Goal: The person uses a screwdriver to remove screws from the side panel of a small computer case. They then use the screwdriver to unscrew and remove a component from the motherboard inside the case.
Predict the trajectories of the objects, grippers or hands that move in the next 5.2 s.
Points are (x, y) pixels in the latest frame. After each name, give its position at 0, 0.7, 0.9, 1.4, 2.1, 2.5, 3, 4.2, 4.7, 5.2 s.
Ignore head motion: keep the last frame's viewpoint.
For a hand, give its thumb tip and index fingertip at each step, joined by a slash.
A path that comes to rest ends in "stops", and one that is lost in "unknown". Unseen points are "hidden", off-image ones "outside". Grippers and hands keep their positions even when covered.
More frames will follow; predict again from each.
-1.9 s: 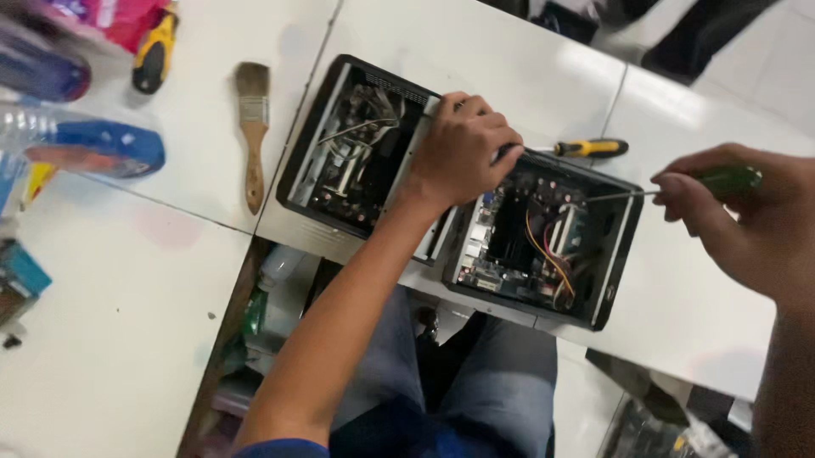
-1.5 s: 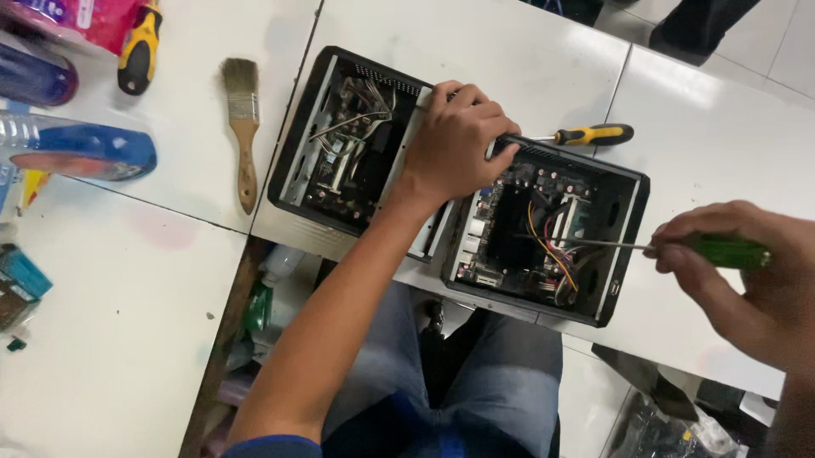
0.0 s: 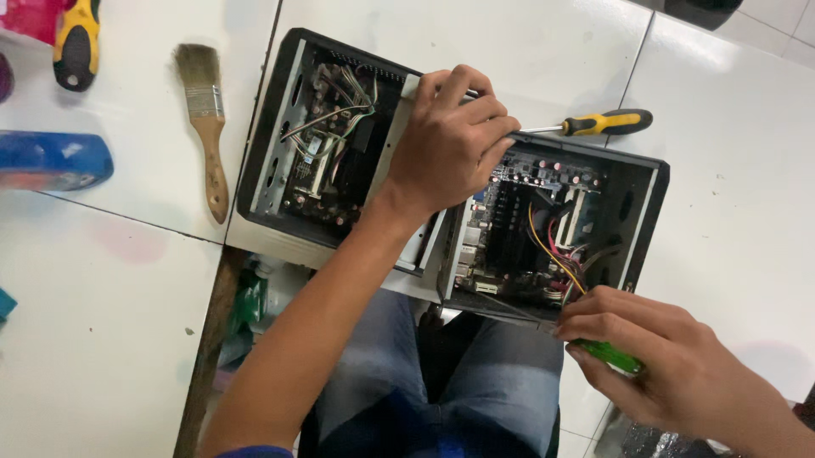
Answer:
green-handled screwdriver: (567, 335) (554, 331) (521, 350) hidden hidden hidden hidden (663, 144) stops
yellow and black screwdriver: (586, 125) (586, 125) (586, 125) (586, 125) (586, 125) (586, 125) (586, 125) (631, 96) (673, 94) (700, 115)
left hand: (514, 137)/(514, 125) (513, 138)/(516, 124) (514, 141)/(515, 124) (517, 136)/(518, 117) (518, 125)/(519, 117) (518, 122)/(521, 119) (518, 131)/(521, 113) (501, 152)/(507, 139) stops
right hand: (575, 356)/(564, 339) (562, 357)/(553, 338) (513, 377)/(518, 353) (549, 330)/(569, 352) (574, 331)/(549, 335) (550, 347)/(533, 321) (537, 313)/(561, 286) (621, 116)/(629, 85) (650, 121)/(641, 95) (669, 141)/(656, 112)

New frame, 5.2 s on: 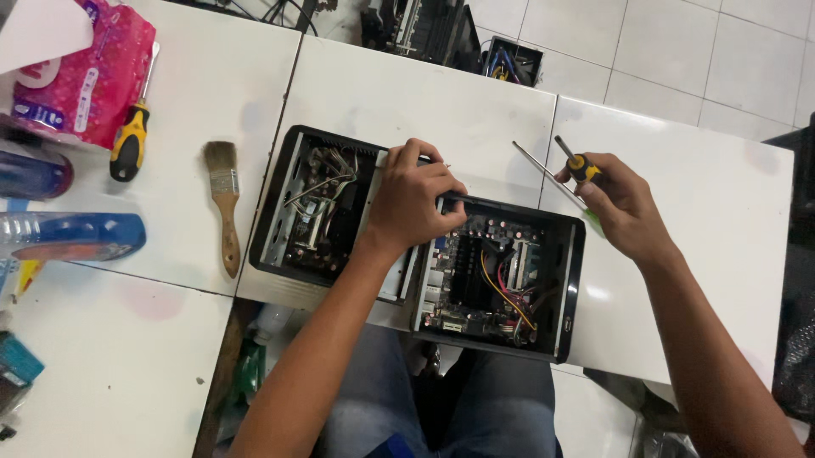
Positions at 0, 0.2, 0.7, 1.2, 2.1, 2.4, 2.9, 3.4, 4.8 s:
yellow and black screwdriver: (579, 165) (579, 171) (579, 195) (580, 225) (565, 234) (567, 235) (569, 228) (565, 240) (581, 189)
left hand: (457, 206)/(461, 194) (457, 205)/(461, 193) (457, 199)/(462, 193) (457, 200)/(460, 192) (457, 197)/(462, 191) (457, 196)/(461, 190) (456, 197)/(461, 190) (463, 192)/(463, 182) (475, 207)/(463, 192)
right hand: (582, 187)/(569, 166) (582, 193)/(564, 174) (581, 214)/(556, 202) (586, 239)/(557, 220) (570, 247)/(544, 226) (571, 246)/(545, 227) (571, 247)/(561, 214) (565, 250)/(584, 224) (627, 178)/(608, 170)

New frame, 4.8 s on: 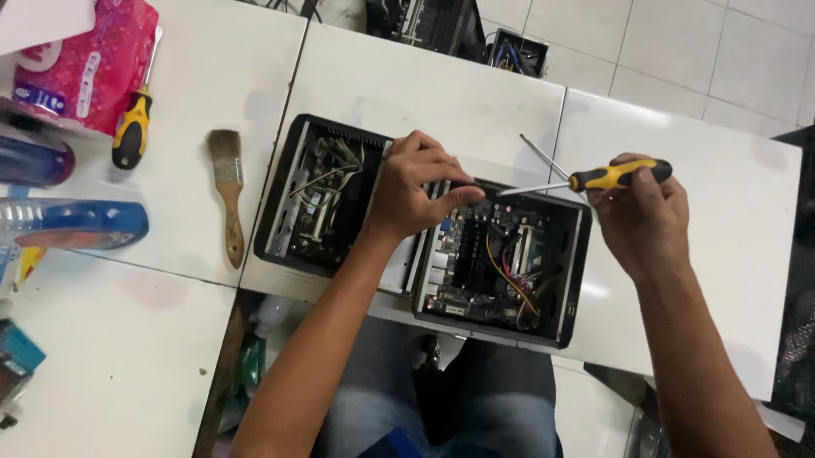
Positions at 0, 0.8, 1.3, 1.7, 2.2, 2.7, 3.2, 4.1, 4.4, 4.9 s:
yellow and black screwdriver: (592, 181) (602, 196) (629, 213) (630, 224) (621, 222) (516, 195) (500, 186) (493, 171) (502, 181) (483, 181)
open black computer case with red and yellow wires: (503, 263) (503, 263) (503, 263) (503, 263) (503, 263) (503, 263) (490, 266) (500, 261) (494, 259) (487, 256)
wooden-handled paintbrush: (229, 196) (229, 196) (229, 196) (229, 196) (229, 196) (229, 196) (229, 196) (229, 196) (278, 143) (279, 137)
left hand: (483, 199)/(471, 183) (567, 231)/(581, 204) (578, 263)/(589, 258) (600, 285)/(609, 285) (576, 289)/(583, 288) (448, 200)/(464, 174) (449, 199)/(467, 172) (450, 201)/(468, 173) (452, 197)/(467, 173) (444, 195)/(465, 176)
right hand: (638, 172)/(617, 163) (649, 178)/(606, 168) (681, 189)/(632, 185) (677, 190)/(625, 190) (673, 187)/(618, 184) (520, 206)/(532, 175) (500, 199)/(508, 167) (492, 188)/(491, 168) (499, 195)/(506, 169) (511, 179)/(508, 185)

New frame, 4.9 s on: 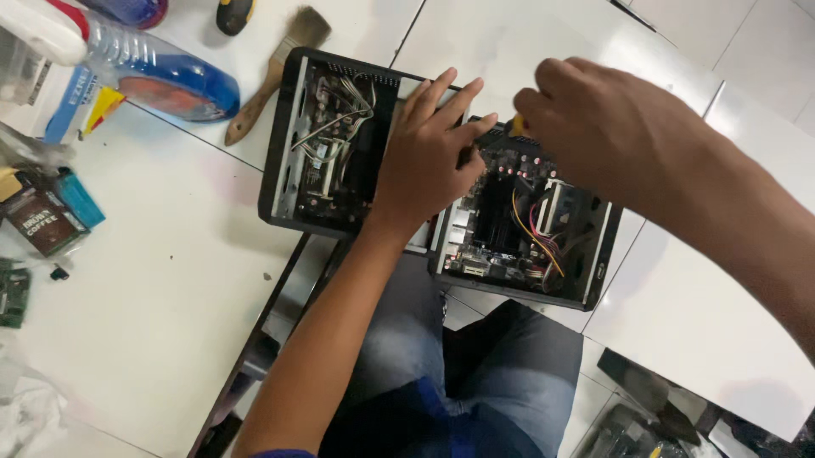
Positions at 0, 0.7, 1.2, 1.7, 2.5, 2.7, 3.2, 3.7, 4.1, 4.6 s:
yellow and black screwdriver: (517, 126) (534, 127) (452, 132) (379, 134) (321, 106) (306, 105) (310, 102) (314, 100) (317, 98) (305, 112)
open black computer case with red and yellow wires: (526, 216) (526, 226) (490, 216) (423, 199) (413, 165) stops
open black computer case with metal drive plate: (353, 150) (339, 154) (288, 205) (236, 216) (233, 206) stops
wooden-handled paintbrush: (274, 76) (245, 88) (190, 98) (229, 115) (261, 85) stops
left hand: (469, 144)/(494, 120) (469, 142)/(490, 116) (416, 154)/(422, 116) (333, 156)/(336, 120) (306, 137)/(310, 106) (305, 136)/(308, 102) (309, 137)/(310, 111) (309, 132)/(313, 102) stops
right hand: (552, 123)/(547, 130) (538, 138)/(560, 115) (462, 140)/(464, 100) (383, 149)/(401, 115) (318, 95)/(342, 77) (311, 81)/(301, 67) (332, 110)/(287, 80) (344, 88)/(340, 77) (343, 99)/(323, 66) (314, 115)/(288, 99)

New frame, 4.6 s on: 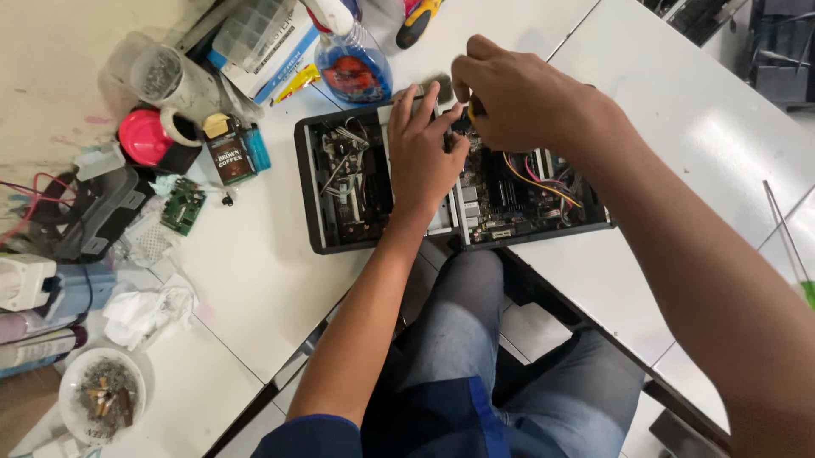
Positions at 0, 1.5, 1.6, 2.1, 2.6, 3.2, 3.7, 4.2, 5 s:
yellow and black screwdriver: (474, 111) (507, 108) (503, 111) (487, 101) (480, 103) (508, 111) (583, 67) (532, 106) (507, 122)
left hand: (454, 132)/(462, 107) (472, 174)/(467, 101) (467, 167)/(467, 99) (462, 165)/(452, 98) (460, 164)/(450, 97) (461, 165)/(444, 99) stops
right hand: (481, 113)/(464, 99) (505, 107)/(519, 83) (512, 126)/(502, 101) (485, 105)/(487, 91) (493, 98)/(496, 86) (510, 104)/(527, 98) (600, 82)/(600, 61) (537, 123)/(534, 122) (501, 122)/(507, 111)

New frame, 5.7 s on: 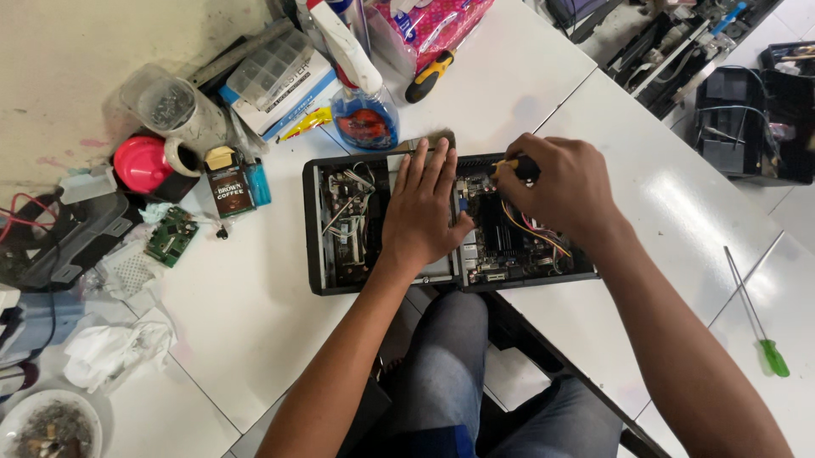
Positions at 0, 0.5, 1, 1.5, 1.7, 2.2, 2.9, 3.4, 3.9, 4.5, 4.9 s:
green-handled screwdriver: (755, 313) (755, 313) (755, 313) (755, 313) (755, 313) (755, 313) (755, 313) (755, 313) (691, 229) (629, 146) (531, 105)
yellow and black screwdriver: (507, 168) (500, 162) (500, 158) hidden hidden hidden (530, 165) (646, 231) (596, 248) (596, 248) hidden
left hand: (465, 213)/(456, 150) (464, 214)/(455, 150) (462, 216)/(454, 151) (464, 211)/(456, 152) (464, 214)/(456, 150) (465, 212)/(457, 151) (467, 212)/(475, 160) (466, 215)/(471, 159) (463, 216)/(465, 159) stops
right hand: (503, 169)/(510, 158) (499, 164)/(507, 157) (495, 152)/(514, 159) (469, 148)/(487, 125) (478, 147)/(492, 127) (483, 150)/(516, 150) (518, 160)/(526, 142) (638, 240)/(657, 234) (727, 344)/(733, 329) (673, 119)/(669, 123) (544, 124)/(554, 56)

